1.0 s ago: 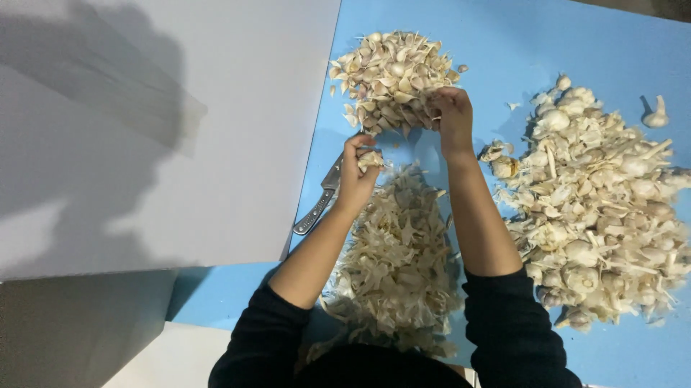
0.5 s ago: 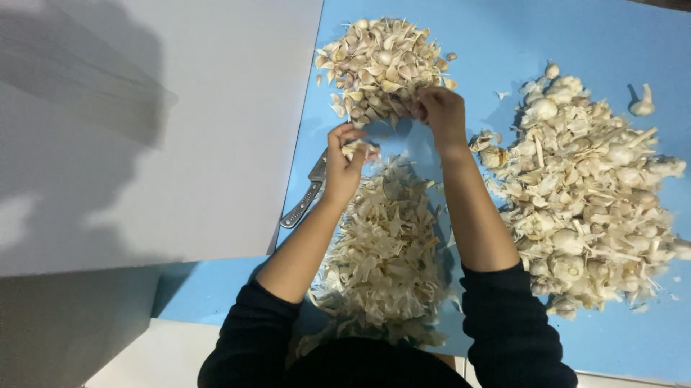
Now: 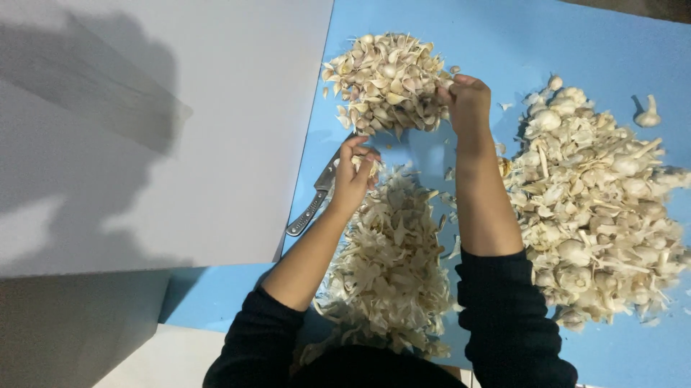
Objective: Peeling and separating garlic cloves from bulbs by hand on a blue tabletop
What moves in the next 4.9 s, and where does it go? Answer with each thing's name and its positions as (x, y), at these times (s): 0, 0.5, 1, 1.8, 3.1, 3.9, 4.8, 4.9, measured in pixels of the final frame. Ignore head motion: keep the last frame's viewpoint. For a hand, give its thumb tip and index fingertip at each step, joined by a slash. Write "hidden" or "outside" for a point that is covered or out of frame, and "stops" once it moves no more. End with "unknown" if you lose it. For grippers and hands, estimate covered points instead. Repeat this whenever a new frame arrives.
partial garlic bulb: (365, 165) (366, 158) (378, 163) (388, 160) (392, 167) stops
left hand: (367, 155)/(364, 140) (366, 168)/(363, 136) (375, 170)/(376, 132) (383, 163)/(381, 158) (391, 171)/(385, 163) stops
right hand: (455, 87)/(457, 80) (439, 98)/(437, 93) (387, 162)/(383, 147) (387, 167)/(392, 154) (385, 178)/(393, 163) (390, 174)/(393, 161) (397, 166)/(391, 160) (399, 163)/(392, 156)

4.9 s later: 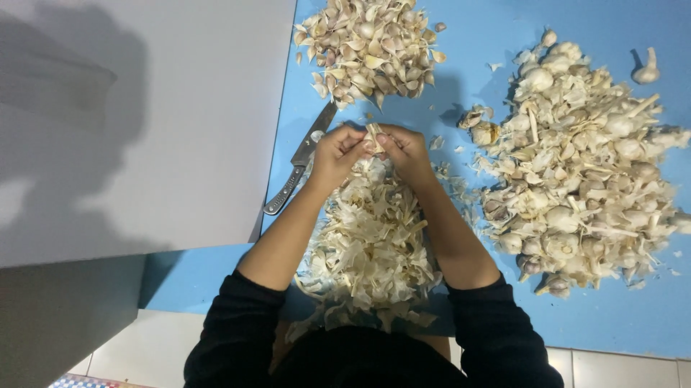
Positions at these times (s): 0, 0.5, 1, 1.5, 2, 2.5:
right hand: (379, 133)/(372, 127) (379, 133)/(369, 127) (378, 132)/(366, 124) (384, 129)/(371, 145) (391, 125)/(377, 126) (416, 112)/(402, 113)

